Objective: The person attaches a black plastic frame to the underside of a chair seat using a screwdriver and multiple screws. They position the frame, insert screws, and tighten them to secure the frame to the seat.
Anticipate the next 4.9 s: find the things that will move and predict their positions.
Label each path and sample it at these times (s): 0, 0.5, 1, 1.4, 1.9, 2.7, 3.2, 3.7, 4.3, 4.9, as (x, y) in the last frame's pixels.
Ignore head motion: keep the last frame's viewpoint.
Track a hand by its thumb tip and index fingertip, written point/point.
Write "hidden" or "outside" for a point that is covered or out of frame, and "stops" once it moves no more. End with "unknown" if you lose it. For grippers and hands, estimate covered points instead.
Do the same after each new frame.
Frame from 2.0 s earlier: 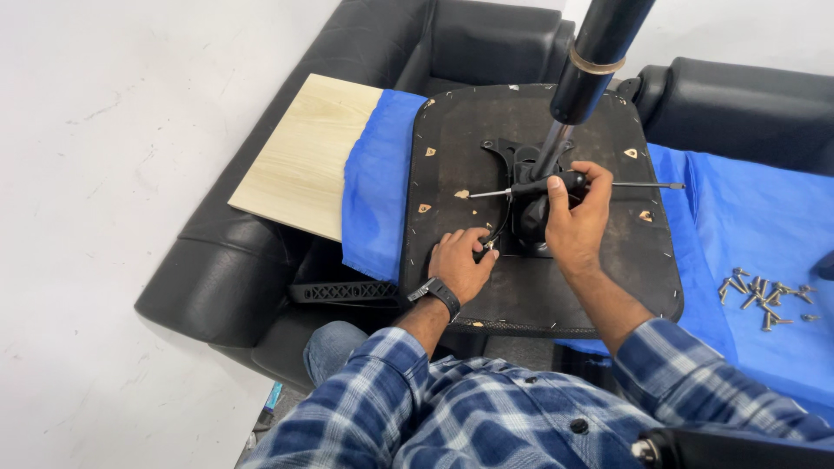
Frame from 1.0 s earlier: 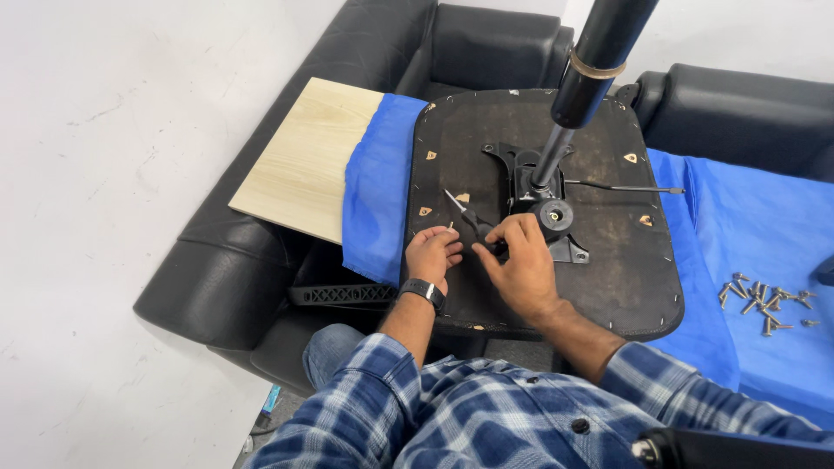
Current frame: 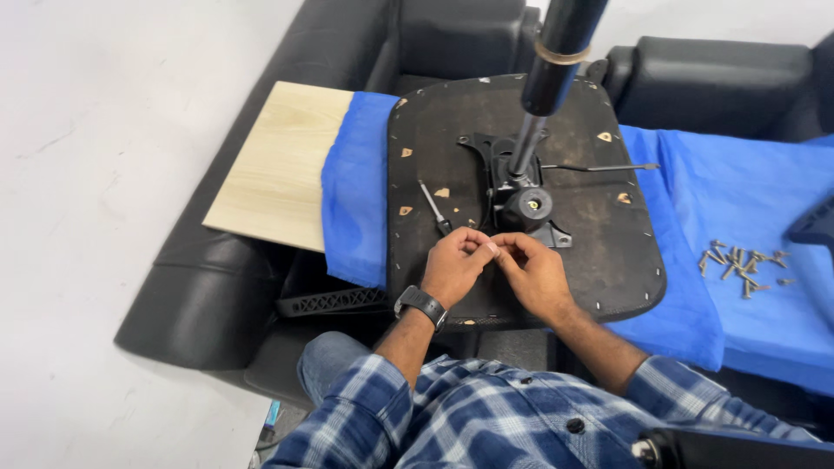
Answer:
black-handled screwdriver: (444, 227) (444, 227) (444, 227) (444, 227) (442, 230) (622, 218) (587, 187) (435, 189) (417, 191) (423, 189)
gas lift cylinder with mounting plate: (524, 154) (524, 154) (524, 154) (524, 154) (524, 154) (524, 154) (525, 152) (338, 139) (267, 134) (254, 123)
small metal screw: (493, 246) (674, 253) (720, 253) hidden hidden hidden hidden hidden hidden hidden
left hand: (493, 246)/(490, 244) (686, 270)/(669, 234) (700, 254)/(694, 245) (562, 255)/(556, 257) (471, 253)/(434, 242) (539, 157)/(509, 133) (569, 99)/(544, 89) (347, 99)/(329, 75) (261, 109)/(262, 93) (254, 85)/(231, 81)
right hand: (496, 252)/(495, 243) (683, 258)/(681, 258) (720, 251)/(725, 248) (584, 244)/(561, 249) (487, 263)/(492, 272) (598, 221)/(593, 230) (567, 192)/(561, 202) (418, 197)/(420, 208) (403, 200)/(402, 211) (409, 198)/(405, 209)

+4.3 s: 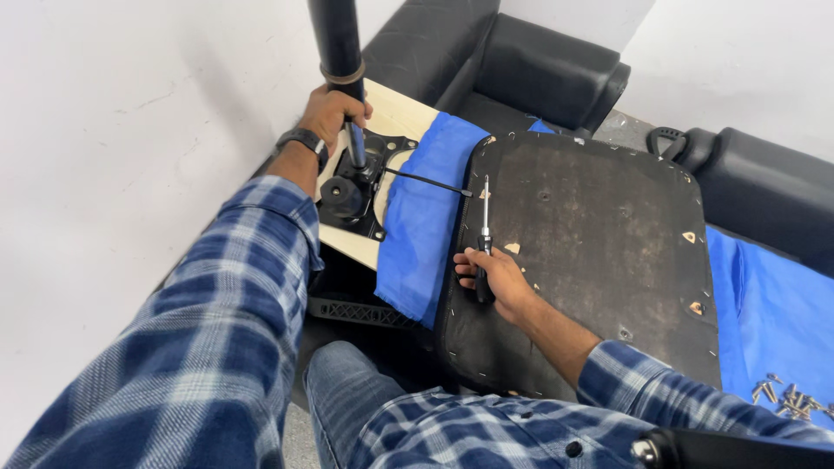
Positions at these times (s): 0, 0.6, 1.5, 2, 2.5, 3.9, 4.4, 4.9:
black-handled screwdriver: (485, 241) (493, 240) (711, 309) (727, 313) (709, 326) (744, 249) (772, 239) outside
black chair seat: (584, 263) (584, 263) (623, 272) (622, 281) (596, 290) (586, 292) (603, 259) (646, 275)
left hand: (358, 116)/(362, 99) (359, 89)/(335, 77) (507, 292)/(481, 247) (509, 294)/(477, 252) (494, 301)/(461, 260) (432, 353)/(435, 375) (455, 306)/(438, 317) (497, 237)/(466, 270)
right hand: (470, 248)/(464, 256) (478, 247)/(468, 255) (678, 317)/(682, 308) (690, 322)/(693, 319) (674, 329)/(679, 327) (701, 246)/(698, 252) (719, 237)/(729, 246) (776, 301)/(788, 315)

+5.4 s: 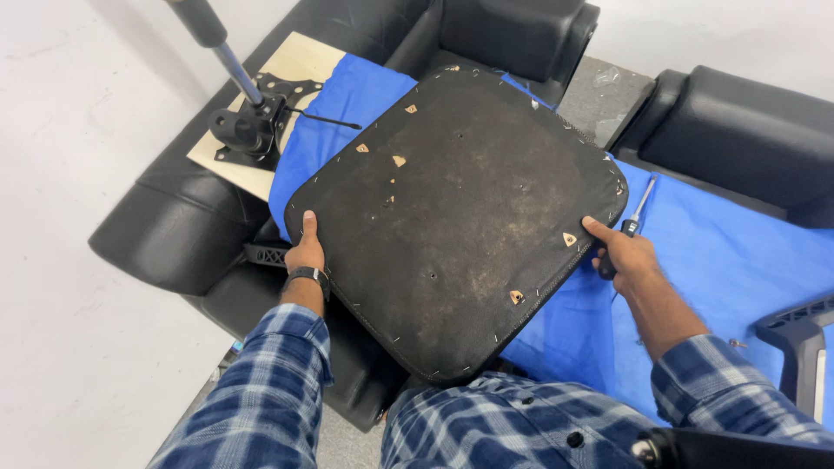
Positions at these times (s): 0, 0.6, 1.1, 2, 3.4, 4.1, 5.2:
black-handled screwdriver: (629, 228) (648, 239) (645, 253) (553, 321) (630, 141) (654, 147) (634, 324)
black chair seat: (453, 215) (471, 222) (484, 199) (482, 212) (499, 206) (507, 207) (473, 232)
left hand: (311, 212)/(306, 251) (332, 220)/(321, 246) (373, 208)/(336, 194) (385, 318)/(400, 320) (361, 279)/(378, 297) (333, 277)/(352, 290) (311, 186)/(308, 202)
right hand: (589, 221)/(599, 236) (603, 225)/(610, 235) (604, 249)/(621, 260) (512, 309)/(524, 323) (595, 160)/(623, 169) (611, 161)/(643, 172) (593, 313)/(607, 334)

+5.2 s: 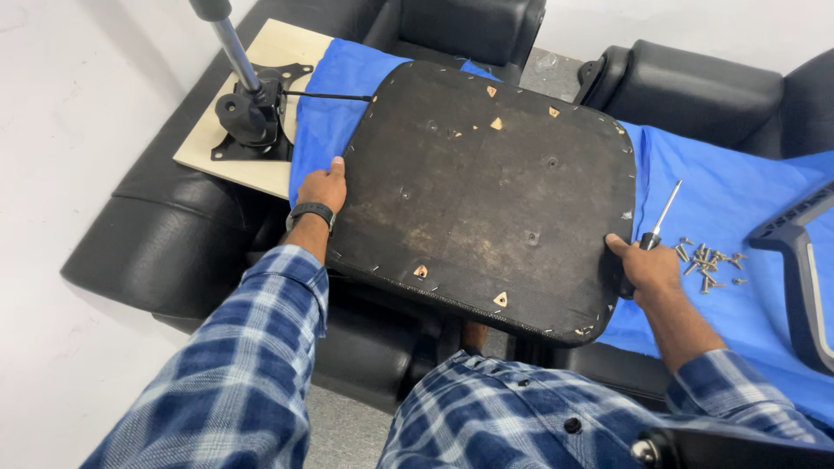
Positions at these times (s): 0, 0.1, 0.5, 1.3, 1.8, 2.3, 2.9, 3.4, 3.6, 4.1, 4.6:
black-handled screwdriver: (650, 240) (650, 239) (637, 240) (328, 320) (325, 302) (353, 310) (416, 333) (522, 363) (576, 373) (615, 367) (491, 378)
black plastic armrest frame: (277, 262) (277, 262) (277, 262) (277, 262) (277, 262) (288, 251) (271, 315) (404, 368) (464, 366) (504, 339) (378, 372)
left hand: (337, 158)/(327, 179) (322, 159)/(322, 172) (326, 269)/(336, 278) (300, 330)/(307, 335) (275, 281)/(290, 287) (275, 233)/(297, 244) (251, 285)/(271, 291) (329, 309)/(350, 308) (385, 312)/(393, 311) (432, 297)/(441, 295) (334, 325)/(334, 329)
right hand: (614, 239)/(627, 255) (613, 241)/(626, 256) (603, 245)/(622, 263) (310, 340)/(340, 351) (302, 312)/(322, 327) (332, 317)/(356, 334) (395, 343)/(411, 346) (487, 388)/(510, 391) (534, 396)/(555, 399) (574, 381)/(585, 382) (467, 410)/(483, 397)

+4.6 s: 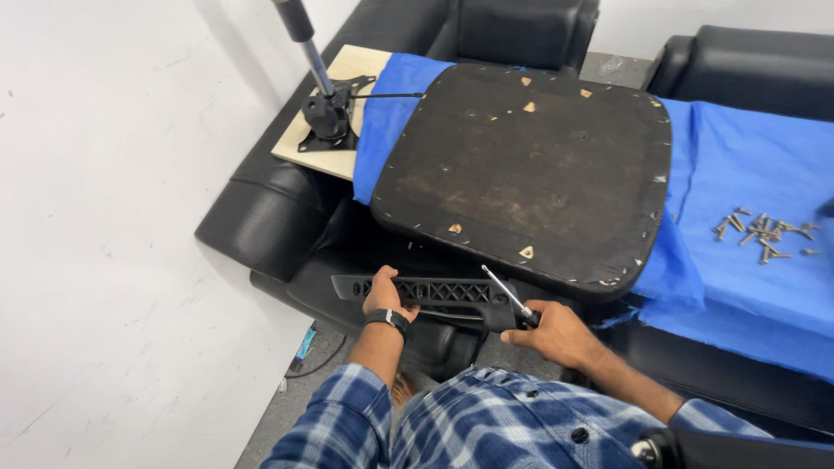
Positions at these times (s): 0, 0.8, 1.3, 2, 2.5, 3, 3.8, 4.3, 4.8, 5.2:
black-handled screwdriver: (526, 313) (417, 279) (404, 294) (482, 252) (702, 264) outside outside (828, 247) (722, 314) (750, 307)
black plastic armrest frame: (425, 293) (343, 255) (358, 239) stops
black plastic armrest frame: (826, 208) (826, 208) (826, 208) (826, 208) (826, 208) (826, 208) outside outside (691, 218) (574, 278)
left hand: (393, 270)/(393, 280) (341, 252)/(331, 268) (346, 250)/(350, 258) (461, 243)/(473, 257) (664, 253)/(656, 264) (797, 218)/(776, 236) outside outside/(814, 121) (648, 240)/(629, 227) (520, 292)/(526, 241)
right hand: (502, 337)/(520, 333) (404, 288)/(418, 276) (390, 302)/(396, 300) (460, 255)/(465, 262) (676, 261)/(676, 268) outside outside (770, 261)/(793, 246) (686, 322)/(711, 334) (755, 270)/(728, 276)

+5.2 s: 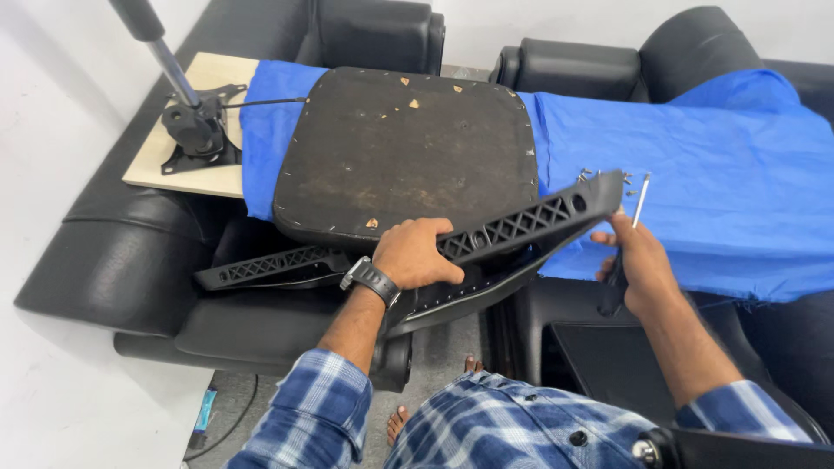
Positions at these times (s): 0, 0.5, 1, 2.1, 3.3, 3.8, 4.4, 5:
black-handled screwdriver: (627, 245) (556, 277) (545, 278) (545, 252) (544, 245) (543, 246) (545, 248) (553, 244)
black plastic armrest frame: (495, 254) (448, 271) (424, 282) (416, 270) (414, 268) (415, 268) stops
left hand: (455, 277)/(448, 229) (415, 268)/(425, 242) (417, 255)/(416, 223) (422, 221)/(417, 240) (410, 216)/(409, 243) (414, 216)/(412, 235) (415, 216)/(413, 233) (436, 234)/(433, 263)
right hand: (624, 215)/(606, 225) (563, 231)/(525, 255) (524, 254)/(516, 260) (510, 274)/(532, 243) (509, 265)/(529, 240) (509, 266)/(529, 238) (513, 267)/(531, 240) (520, 255)/(535, 233)

